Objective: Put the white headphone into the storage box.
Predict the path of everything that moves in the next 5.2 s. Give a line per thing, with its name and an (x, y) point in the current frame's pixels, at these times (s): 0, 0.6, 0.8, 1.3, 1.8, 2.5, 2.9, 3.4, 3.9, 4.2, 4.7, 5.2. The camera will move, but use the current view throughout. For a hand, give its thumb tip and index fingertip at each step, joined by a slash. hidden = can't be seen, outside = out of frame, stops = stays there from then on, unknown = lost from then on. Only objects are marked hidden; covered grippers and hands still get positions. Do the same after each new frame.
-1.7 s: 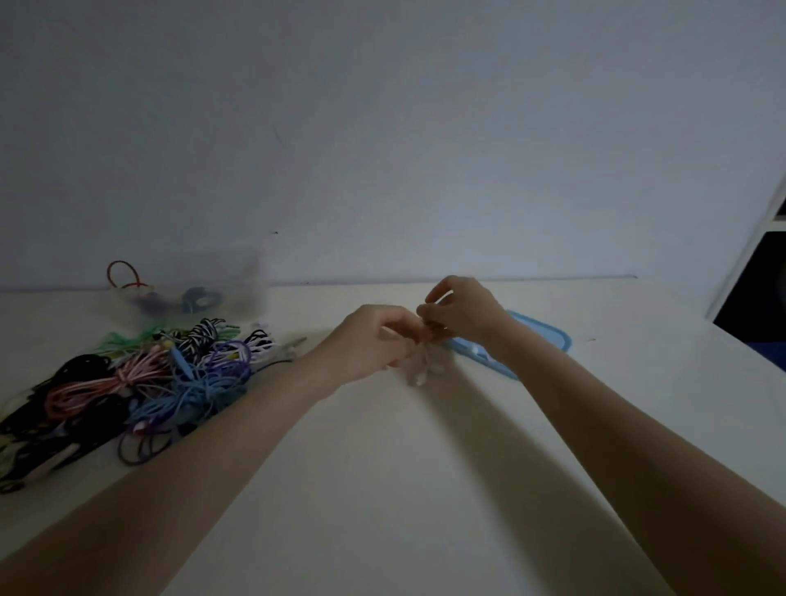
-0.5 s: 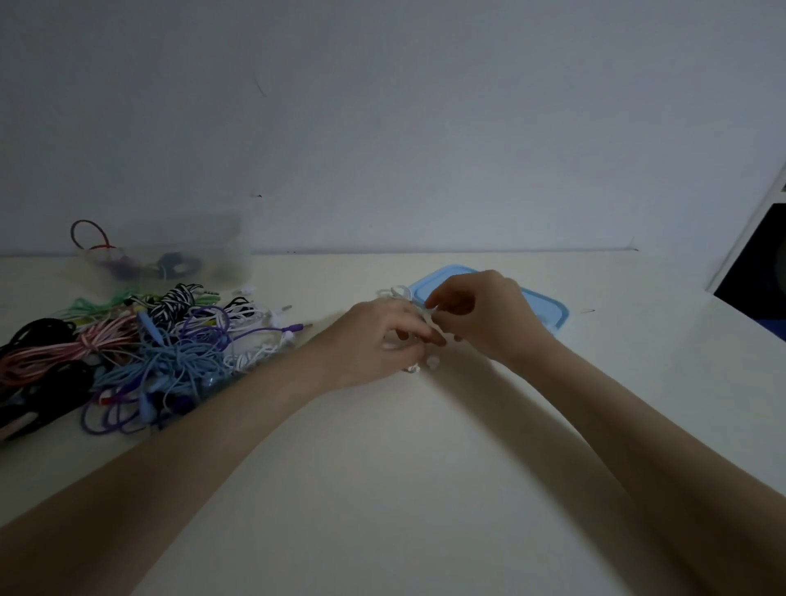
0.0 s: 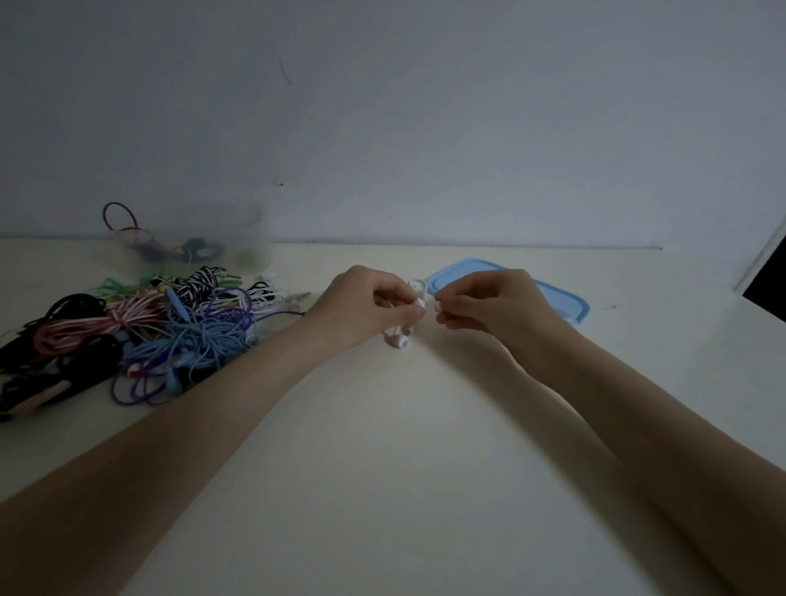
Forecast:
small white ear tip: (438, 306) (433, 302) (434, 301) (432, 302) (432, 302) (436, 303) (436, 305) (438, 323) (433, 324) (432, 310) (432, 304) (433, 300)
left hand: (423, 310)/(421, 310) (423, 308)/(425, 304) (424, 306)/(426, 300) (429, 305)/(425, 302) (429, 303)/(428, 299) (435, 304)/(436, 303) (432, 309)/(438, 295) (412, 321)/(431, 307) (428, 320)/(429, 314) (424, 306)/(427, 301) (426, 302)/(430, 297) (432, 304)/(437, 293)
right hand: (442, 303)/(438, 302) (438, 303)/(433, 295) (439, 301)/(432, 294) (438, 301)/(430, 296) (436, 304)/(427, 300) (437, 302)/(425, 304) (442, 298)/(438, 302) (448, 314)/(437, 318) (439, 320)/(433, 319) (435, 305)/(428, 306) (435, 305)/(431, 300) (438, 306)/(436, 299)

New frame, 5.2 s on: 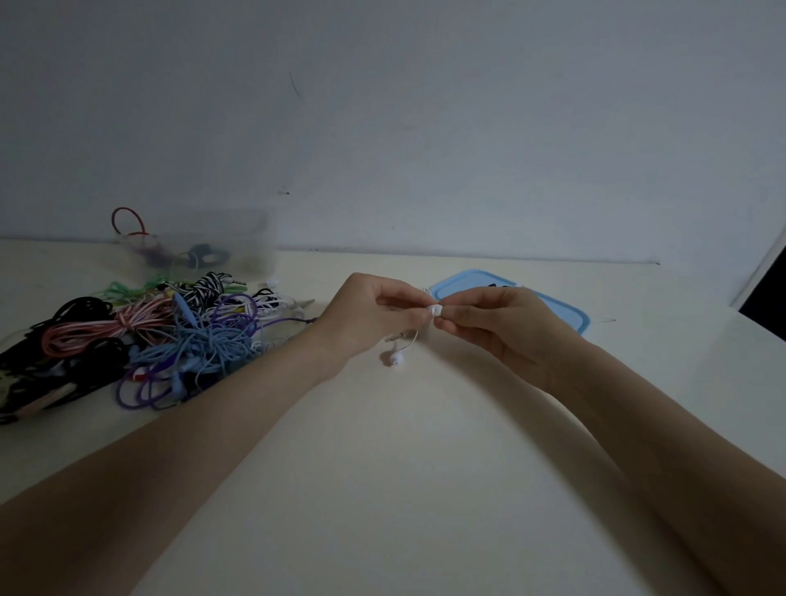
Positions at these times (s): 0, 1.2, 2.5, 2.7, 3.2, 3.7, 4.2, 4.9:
white wired earphones: (415, 329) (415, 323) (420, 312) (433, 319) (456, 316) (449, 329) (438, 326) (429, 342)
small white ear tip: (437, 311) (434, 306) (436, 310) (444, 314) (472, 307) (464, 321) (461, 318) hidden
left hand: (436, 315)/(441, 305) (434, 305)/(433, 301) (439, 313)/(441, 293) (442, 323)/(453, 295) (474, 317)/(478, 311) (468, 332)/(463, 323) (450, 317)/(462, 302) (438, 381)/(440, 369)
right hand: (442, 317)/(440, 310) (444, 309)/(436, 304) (450, 304)/(435, 305) (454, 309)/(441, 313) (513, 279)/(503, 283) (498, 301)/(502, 305) (496, 308)/(491, 312) (468, 322)/(464, 323)

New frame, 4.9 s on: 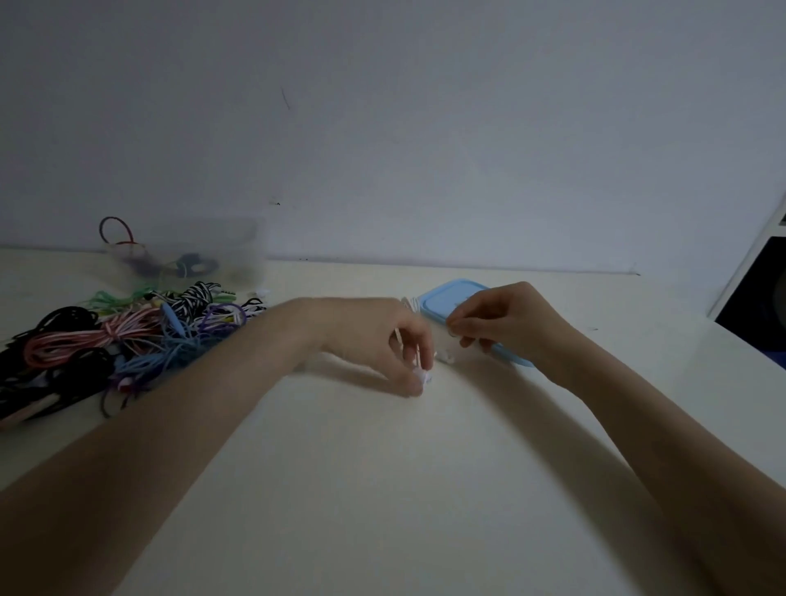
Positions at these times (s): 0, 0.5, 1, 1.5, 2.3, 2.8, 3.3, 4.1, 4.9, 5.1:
white wired earphones: (418, 350) (424, 352) (438, 337) (426, 324) (421, 326) (421, 324) (423, 324) (406, 340) (207, 190) (192, 242)
small white ear tip: hidden (447, 317) (449, 311) (445, 311) (444, 309) (444, 306) (446, 297) hidden hidden hidden
left hand: (426, 389)/(428, 377) (432, 378)/(434, 361) (454, 337)/(449, 336) (451, 315)/(441, 321) (440, 316)/(440, 314) (443, 310)/(445, 308) (444, 306)/(446, 301) (384, 329)/(412, 325) (199, 177)/(193, 186) (188, 227)/(200, 203)
right hand: (456, 331)/(452, 332) (452, 322)/(447, 311) (451, 313)/(446, 309) (451, 302)/(442, 309) (449, 307)/(439, 308) (448, 305)/(435, 303) (452, 293)/(435, 295) (434, 333)/(421, 326) (205, 191)/(215, 189) (242, 215)/(235, 207)

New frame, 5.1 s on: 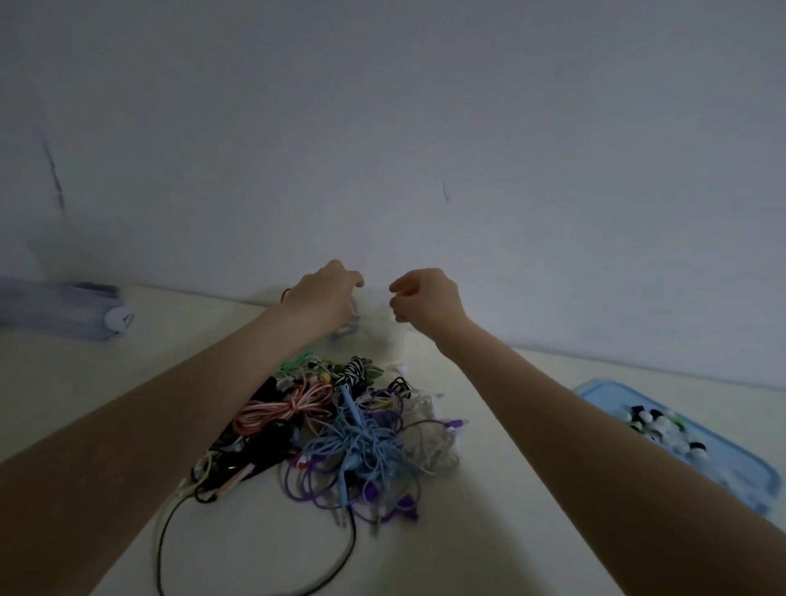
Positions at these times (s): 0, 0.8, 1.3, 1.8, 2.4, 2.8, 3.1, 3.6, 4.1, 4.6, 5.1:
white wired earphones: (432, 447) (441, 448) (554, 391) (596, 464) (622, 467) (620, 459) (644, 474) (634, 466) (633, 468) stops
left hand: (351, 305)/(360, 282) (434, 478)/(421, 441) (505, 411)/(501, 371) (582, 449)/(590, 447) (637, 456)/(636, 448) (641, 455)/(632, 455) (656, 460)/(656, 455) (646, 455)/(644, 449) (643, 448)/(640, 447) (639, 454)/(645, 448) (642, 451)/(651, 451)
right hand: (400, 299)/(392, 289) (431, 460)/(425, 435) (564, 392)/(575, 387) (610, 472)/(604, 464) (708, 418)/(692, 424) (699, 472)/(698, 470) (676, 453)/(667, 449) (652, 438)/(641, 444) (661, 442)/(648, 446) (655, 445)/(631, 438) (654, 446)/(635, 441)

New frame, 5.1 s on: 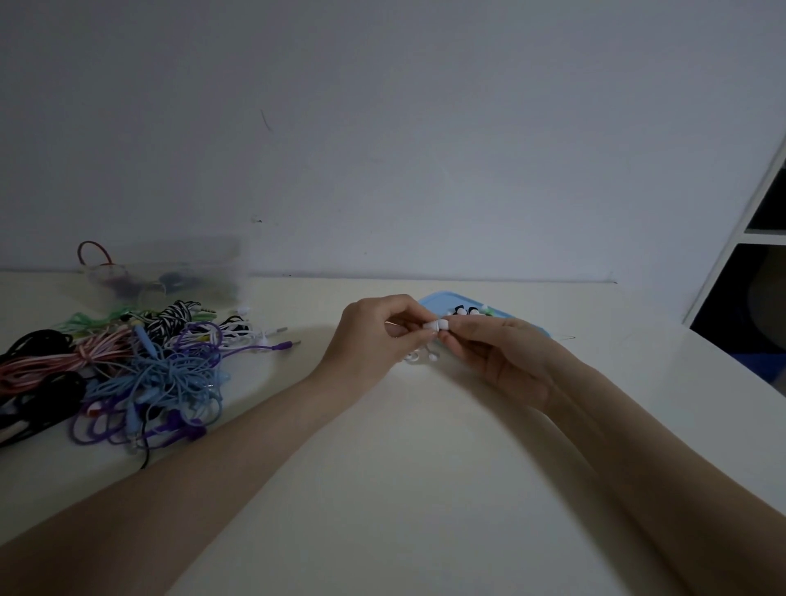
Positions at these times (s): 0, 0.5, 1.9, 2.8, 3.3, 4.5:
left hand: (437, 330)/(439, 328) (438, 324)/(438, 319) (436, 321)/(435, 320) (429, 325)/(429, 319) (433, 325)/(433, 321) (440, 328)/(437, 312)

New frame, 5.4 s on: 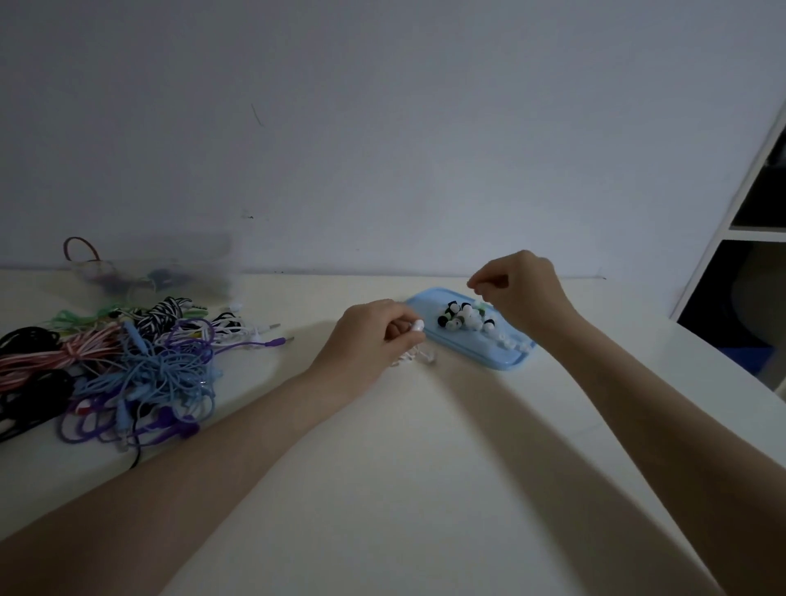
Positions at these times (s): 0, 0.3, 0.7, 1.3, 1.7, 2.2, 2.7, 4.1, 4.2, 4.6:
white wired earphones: (414, 349) (415, 346) (415, 347) (407, 349) (409, 344) (408, 336) (404, 334) (396, 337) stops
small white ear tip: (419, 324) (418, 320) (417, 322) (417, 324) (416, 330) (415, 330) (407, 317) stops
left hand: (420, 329)/(422, 321) (417, 325)/(423, 314) (416, 325)/(422, 320) (418, 331)/(426, 317) (418, 331)/(424, 331) (431, 341)/(423, 331) (422, 325)/(419, 324) (415, 315)/(416, 317) (415, 316)/(416, 318) (422, 320)/(414, 326)
right hand: (488, 279)/(470, 282) (485, 293)/(471, 296) (473, 301)/(465, 305) (445, 315)/(432, 313) (429, 354)/(419, 350) (432, 325)/(426, 328) (435, 316)/(420, 323) (429, 315)/(417, 311) (429, 318)/(419, 313) (430, 322)/(421, 320)

